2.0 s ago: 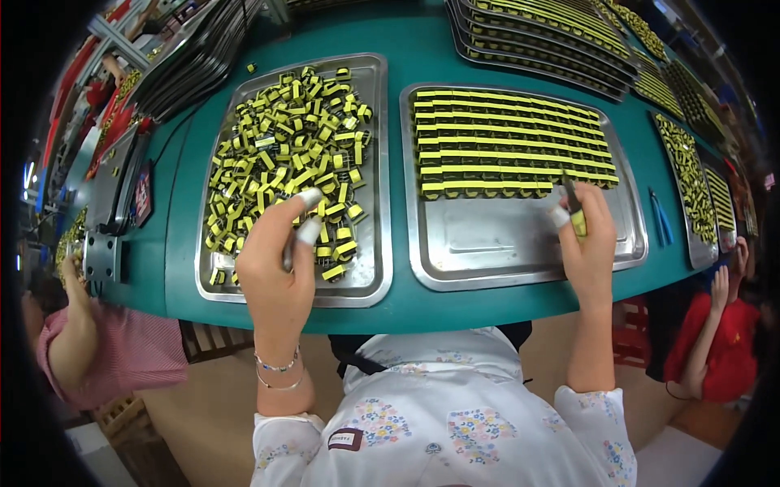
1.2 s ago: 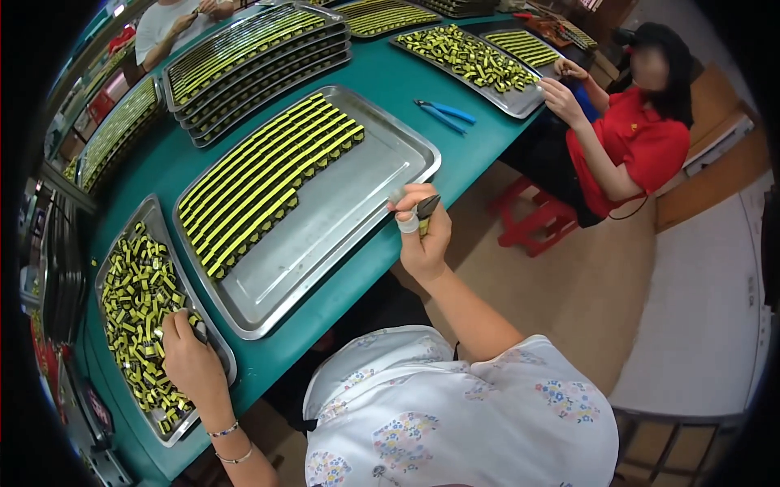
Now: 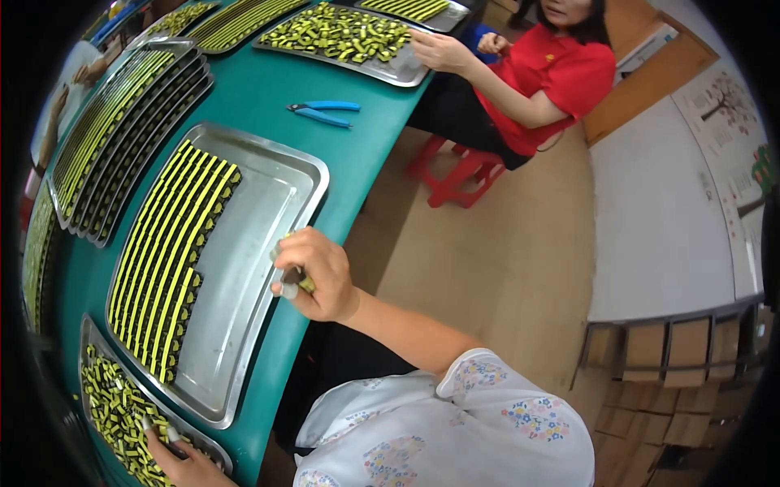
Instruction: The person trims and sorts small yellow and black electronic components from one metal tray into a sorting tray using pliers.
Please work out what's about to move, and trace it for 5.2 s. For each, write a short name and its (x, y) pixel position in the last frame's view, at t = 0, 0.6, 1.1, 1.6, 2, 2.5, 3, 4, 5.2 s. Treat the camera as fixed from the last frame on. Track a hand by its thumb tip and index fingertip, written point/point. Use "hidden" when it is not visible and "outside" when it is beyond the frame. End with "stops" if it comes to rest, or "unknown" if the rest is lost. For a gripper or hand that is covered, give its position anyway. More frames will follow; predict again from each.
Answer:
pliers with yellow-taped handles: (299, 279) (289, 305) (276, 290) (273, 273) (203, 380) (201, 395) (214, 358) (215, 362) (193, 346)
small dark flat metal plate: (174, 448) (181, 477) outside outside (177, 460) (185, 447) (179, 433) (186, 433) (174, 436)
small yellow and black component: hidden hidden hidden (146, 484) (170, 437) (184, 426) (164, 409) (168, 406) (177, 389)
left hand: (165, 441)/(141, 427) (168, 468)/(149, 464) (158, 479)/(142, 477) outside/(139, 486) (175, 444)/(151, 425) (183, 433)/(165, 406) (177, 412)/(169, 386) (191, 404)/(172, 391) (152, 449)/(146, 399)
right hand: (267, 281)/(283, 262) (276, 298)/(277, 288) (279, 286)/(270, 275) (256, 287)/(246, 274) (215, 401)/(193, 376) (221, 393)/(203, 377) (220, 368)/(205, 353) (220, 368)/(206, 353) (198, 390)/(184, 371)

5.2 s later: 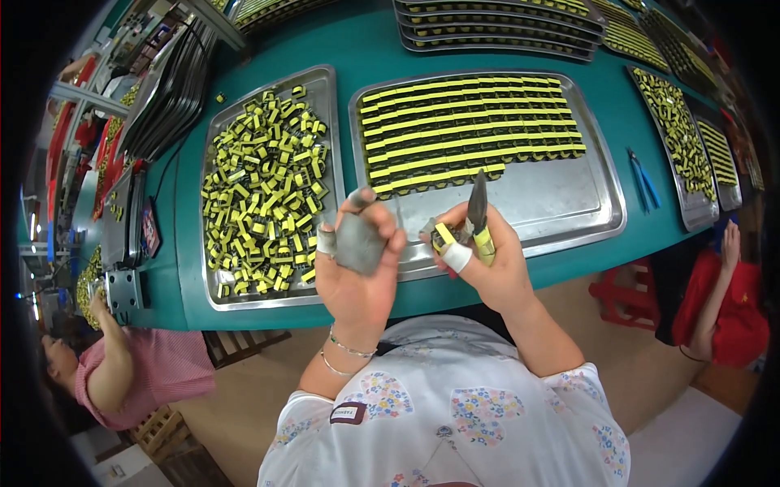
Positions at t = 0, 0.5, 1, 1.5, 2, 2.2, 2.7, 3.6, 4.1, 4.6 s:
pliers with yellow-taped handles: (480, 224) (444, 258) (443, 253) (442, 278) (505, 252) (544, 173) (516, 167) (430, 240) (470, 229) (461, 243)
small dark flat metal plate: (358, 243) (378, 245) (389, 249) (408, 245) (336, 257) (319, 268) (315, 271) (368, 251) (372, 253) (362, 252)
small yellow and black component: (442, 236) (407, 248) (403, 250) (415, 264) (477, 233) (530, 172) (509, 173) (514, 167) stops
left hand: (318, 227)/(369, 194) (306, 240)/(384, 169) (335, 254)/(385, 171) (374, 232)/(420, 192) (348, 247)/(344, 224) (324, 259)/(323, 239) (312, 264)/(313, 238) (394, 250)/(386, 224) (411, 257)/(401, 212) (393, 252)/(401, 216)
right hand: (441, 249)/(440, 223) (420, 260)/(411, 231) (419, 260)/(418, 240) (439, 270)/(413, 250) (496, 243)/(486, 220) (540, 187)/(540, 161) (521, 178)/(522, 158) (424, 261)/(423, 233) (457, 244)/(461, 228) (456, 256)/(459, 233)

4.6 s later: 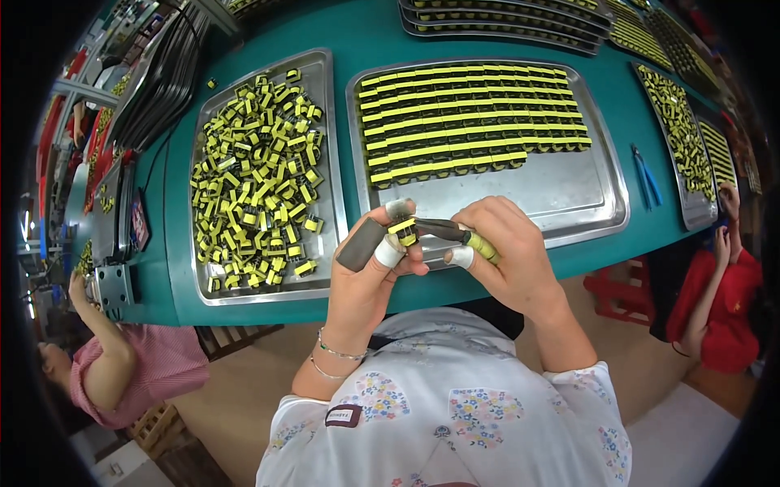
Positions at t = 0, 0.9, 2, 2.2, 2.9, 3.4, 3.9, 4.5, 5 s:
pliers with yellow-taped handles: (464, 236) (472, 248) (459, 252) (455, 249) (472, 218) (447, 244) (450, 250) (450, 258) (449, 260)
small dark flat metal plate: (361, 245) (371, 254) (364, 261) (361, 264) (354, 257) (375, 244) (385, 248) (397, 257) (397, 257)
small yellow and black component: (403, 231) (416, 246) (402, 239) (395, 238) (442, 238) (410, 244) (413, 247) (412, 258) (411, 261)
left hand: (394, 245)/(402, 207) (411, 258)/(415, 222) (416, 257)/(393, 222) (411, 253)/(386, 218) (359, 229)/(379, 203) (301, 242)/(376, 163) (319, 255)/(384, 164) (360, 289)/(393, 171) (359, 279)/(397, 178)
right hand: (459, 250)/(463, 226) (480, 256)/(476, 235) (448, 261)/(463, 240) (456, 256)/(462, 237) (446, 239)/(431, 224) (428, 260)/(412, 227) (431, 263)/(417, 233) (438, 267)/(420, 244) (432, 270)/(417, 246)

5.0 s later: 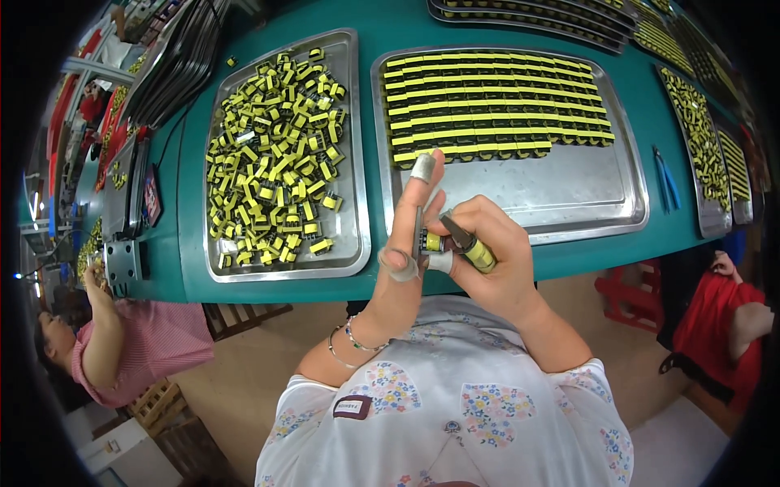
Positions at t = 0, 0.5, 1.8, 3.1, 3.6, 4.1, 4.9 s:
pliers with yellow-taped handles: (469, 245) (453, 289) (583, 165) (477, 250) (472, 238) (466, 240) (459, 205)
small dark flat metal plate: (418, 236) (419, 248) (331, 225) (384, 244) (372, 243) (368, 246) (361, 224)
small yellow and black component: (431, 242) (435, 269) hidden (559, 147) stops
small yellow and black component: hidden hidden (336, 215) (426, 241) (411, 223) (408, 224) (390, 203)
left hand: (380, 255)/(419, 159) (410, 223)/(435, 197) (337, 228)/(326, 197) (414, 248)/(427, 217) (421, 240)/(404, 200) (420, 244)/(397, 204) (394, 212)/(380, 182)
right hand: (450, 254)/(437, 228) (453, 268)/(440, 257) (570, 173)/(573, 162) (495, 254)/(484, 238) (460, 255)/(475, 228) (460, 249)/(470, 229) (466, 222)/(476, 198)

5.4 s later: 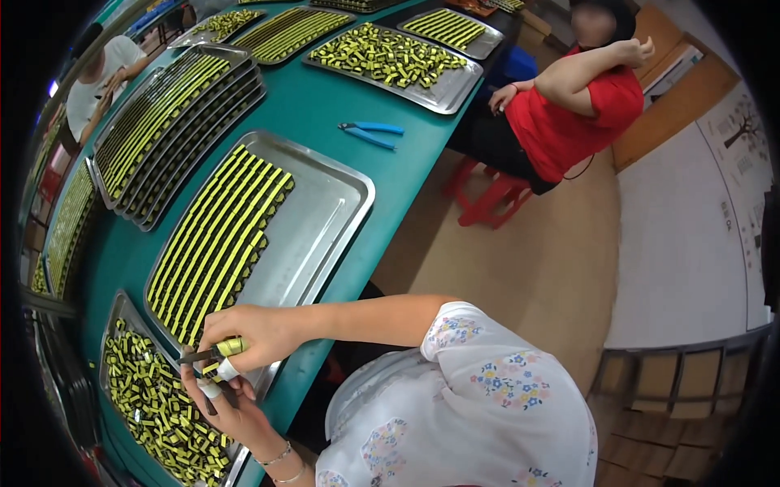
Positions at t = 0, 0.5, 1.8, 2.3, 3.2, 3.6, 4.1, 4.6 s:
pliers with yellow-taped handles: (217, 352) (215, 337) (240, 379) (214, 353) (215, 332) (236, 366) (224, 364) (214, 361)
small dark flat metal plate: (222, 394) (213, 400) (207, 419) (207, 416) (209, 410) (223, 393) (213, 384) (213, 383)
small yellow and black component: (211, 369) (211, 355) (241, 398) (229, 379) (212, 345) (234, 378) (224, 375) (215, 372)
left hand: (193, 380)/(184, 355) (189, 389)/(182, 365) (197, 399)/(187, 389) (216, 412)/(223, 417) (191, 411)/(177, 382) (203, 402)/(187, 353) (194, 376)/(178, 341) (192, 375)/(176, 346)
right hand: (232, 369)/(208, 359) (230, 371)/(213, 351) (257, 394)/(228, 389) (232, 369)/(207, 348) (232, 351)/(206, 333) (253, 381)/(227, 364) (242, 375)/(216, 361) (232, 375)/(208, 360)

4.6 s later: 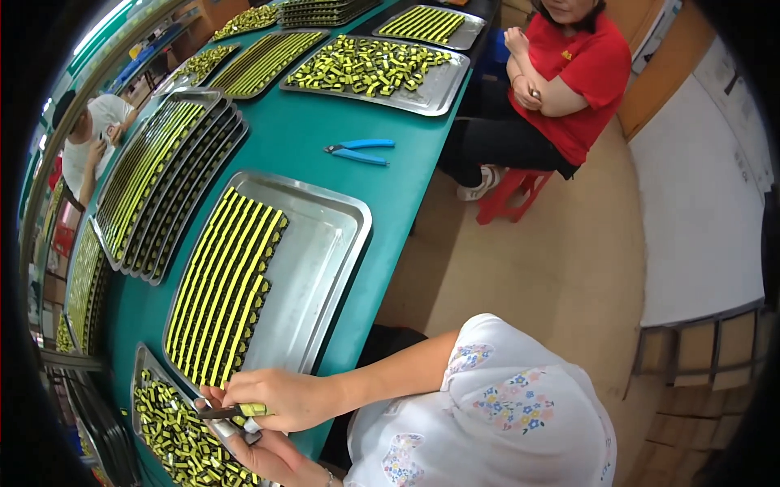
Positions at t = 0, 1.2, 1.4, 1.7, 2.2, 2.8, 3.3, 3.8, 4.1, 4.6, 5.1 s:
pliers with yellow-taped handles: (238, 410) (266, 404) (258, 401) (264, 410) (267, 407) (286, 412) (305, 402) (287, 242) (269, 268) (264, 281) (258, 427)
small dark flat metal plate: (241, 429) (234, 432) (230, 441) (234, 441) (238, 442) (253, 436) (251, 459) outside outside (246, 480) (275, 455)
small yellow and black component: (240, 421) (250, 417) (248, 417) (253, 423) (258, 423) (266, 423) (292, 411) (282, 252) (271, 274) hidden hidden
left hand: (220, 424)/(200, 397) (209, 461)/(205, 405) (203, 466)/(201, 395) (205, 464)/(202, 395) (220, 474)/(206, 393) (213, 447)/(223, 382) (231, 440)/(220, 421) outside/(193, 478) outside/(194, 481) outside (244, 446)/(235, 423)
right hand: (258, 422)/(231, 410) (268, 426)/(236, 413) (260, 421)/(237, 407) (264, 423)/(241, 411) (272, 423)/(249, 412) (293, 413)/(251, 418) (300, 401)/(272, 406) (296, 248)/(275, 235) (283, 270)/(262, 264) (270, 299)/(263, 281) (274, 435)/(239, 428)

